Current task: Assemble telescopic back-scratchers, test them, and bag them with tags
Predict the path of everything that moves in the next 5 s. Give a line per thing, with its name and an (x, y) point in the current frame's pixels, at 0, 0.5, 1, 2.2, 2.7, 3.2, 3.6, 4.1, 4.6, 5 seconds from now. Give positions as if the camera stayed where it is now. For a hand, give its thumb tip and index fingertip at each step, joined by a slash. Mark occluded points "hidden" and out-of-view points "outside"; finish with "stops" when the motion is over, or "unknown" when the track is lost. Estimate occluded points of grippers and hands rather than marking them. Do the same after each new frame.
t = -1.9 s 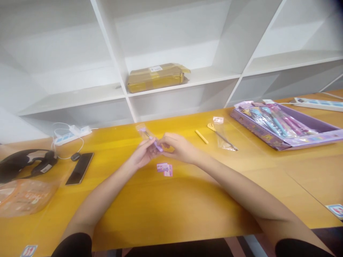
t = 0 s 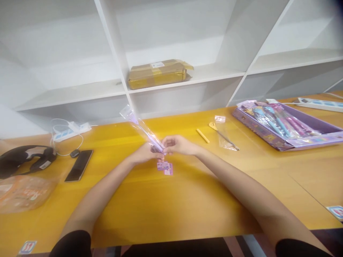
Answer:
purple back-scratcher in clear bag: (145, 132) (155, 139) (156, 151) (147, 165) (148, 166) (156, 167) (154, 173) (158, 179) stops
purple paper tag: (163, 166) (165, 165) (166, 165) (170, 139) (157, 134) (159, 138) (168, 126) (167, 122) (161, 127) (165, 130)
left hand: (165, 157)/(164, 156) (170, 166)/(171, 166) (154, 136)/(153, 137) (149, 133)/(150, 140) (148, 132)/(152, 135) (153, 136)/(157, 137) (158, 145)/(155, 133) (160, 150)/(163, 131) (160, 148)/(158, 126) (160, 150)/(158, 126)
right hand: (162, 153)/(163, 148) (170, 162)/(172, 159) (169, 182)/(169, 176) (168, 138)/(167, 136) (159, 140)/(153, 136) (164, 137)/(156, 136) (164, 128)/(165, 130) (169, 119)/(167, 129) (163, 128)/(166, 126) (169, 134)/(159, 126)

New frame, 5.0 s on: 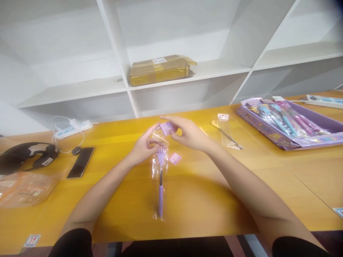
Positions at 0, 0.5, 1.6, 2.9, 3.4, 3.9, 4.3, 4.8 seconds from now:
purple paper tag: (167, 128) (171, 124) (164, 131) (163, 133) (162, 139) (164, 136) (162, 136) (159, 136)
left hand: (161, 148)/(159, 123) (162, 149)/(160, 124) (163, 148)/(160, 123) (166, 146)/(161, 123) (160, 142)/(161, 125) (167, 142)/(164, 131) (164, 139)/(165, 139) (162, 138)/(162, 137)
right hand: (171, 132)/(161, 123) (174, 121)/(179, 119) (169, 132)/(165, 128) (168, 131)/(165, 130) (167, 136)/(163, 135) (167, 130)/(164, 131) (166, 138)/(165, 139) (158, 139)/(165, 136)

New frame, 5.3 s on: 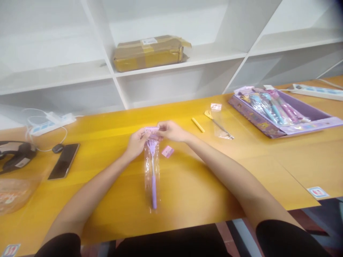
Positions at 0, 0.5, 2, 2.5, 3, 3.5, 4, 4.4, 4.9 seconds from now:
yellow handle grip: (198, 125) (198, 125) (198, 125) (198, 125) (198, 125) (198, 125) (166, 134) (140, 123) (131, 127)
telescopic metal rod with yellow claw: (219, 125) (219, 125) (219, 125) (219, 125) (217, 123) (215, 121) (184, 131) hidden hidden
empty clear plastic bag: (219, 121) (219, 121) (219, 121) (219, 121) (240, 120) (255, 117) stops
left hand: (151, 132)/(154, 131) (150, 135)/(154, 133) (154, 139)/(156, 137) (156, 140)/(158, 139) (159, 141)/(160, 139) (159, 141)/(159, 139) (161, 138)/(160, 134) (140, 128)/(145, 129) (129, 131)/(137, 126)

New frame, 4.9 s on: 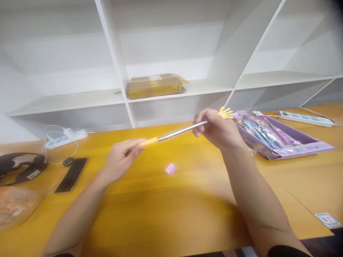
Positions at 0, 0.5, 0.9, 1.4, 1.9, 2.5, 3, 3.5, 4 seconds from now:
yellow handle grip: (145, 143) (139, 143) (140, 141) (141, 142) (134, 135) (130, 134) (132, 135) (138, 138) (142, 141)
telescopic metal rod with yellow claw: (195, 126) (189, 129) (187, 129) (185, 131) (172, 126) (166, 128) (167, 129) (166, 133) (165, 136)
left hand: (142, 147)/(147, 142) (137, 146)/(142, 142) (139, 143)/(143, 141) (140, 144)/(143, 141) (132, 136)/(135, 135) (128, 136)/(129, 135) (129, 138)/(131, 136) (134, 141)/(137, 139) (138, 143)/(142, 142)
right hand: (207, 112)/(198, 122) (198, 117)/(187, 127) (196, 118)/(185, 130) (195, 119)/(185, 132) (192, 120)/(188, 106) (184, 125)/(178, 124) (186, 125)/(180, 126) (179, 131)/(173, 132) (176, 134)/(169, 137)

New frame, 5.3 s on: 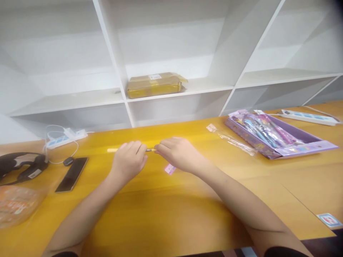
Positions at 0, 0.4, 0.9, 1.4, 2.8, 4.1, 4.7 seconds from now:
yellow handle grip: (120, 150) (106, 142) (73, 132) (85, 131) (99, 132) (133, 151) (122, 152)
telescopic metal rod with yellow claw: (152, 150) (152, 136) (167, 117) (170, 115) (162, 121) (155, 148) (151, 152)
left hand: (140, 150)/(141, 156) (125, 141)/(126, 146) (95, 131)/(94, 136) (99, 130)/(97, 134) (109, 131)/(106, 134) (145, 150)/(142, 149) (138, 154)/(139, 156)
right hand: (156, 151)/(164, 155) (174, 133)/(169, 135) (233, 106)/(229, 108) (242, 106)/(234, 105) (212, 115)/(204, 115) (167, 146)/(161, 149) (157, 155)/(164, 157)

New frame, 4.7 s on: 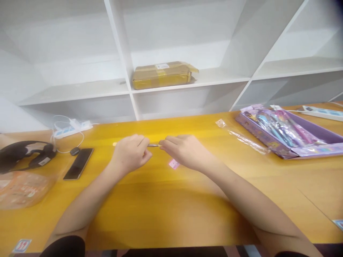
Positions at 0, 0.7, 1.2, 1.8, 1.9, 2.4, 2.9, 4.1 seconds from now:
yellow handle grip: (125, 144) (124, 141) (108, 134) (99, 126) (88, 124) (80, 120) (95, 120) (109, 124)
telescopic metal rod with yellow claw: (155, 145) (155, 140) (160, 124) (161, 121) (163, 115) (179, 108) (183, 110) (175, 115)
left hand: (143, 147)/(143, 149) (138, 141)/(140, 145) (125, 133)/(127, 135) (115, 127)/(118, 132) (107, 124)/(109, 129) (101, 122)/(102, 123) (105, 120)/(105, 122) (117, 124)/(121, 124)
right hand: (162, 149)/(169, 151) (169, 140)/(170, 142) (197, 117)/(192, 117) (204, 115)/(199, 119) (219, 110)/(213, 113) (263, 102)/(256, 103) (262, 105)/(254, 105) (232, 108)/(225, 111)

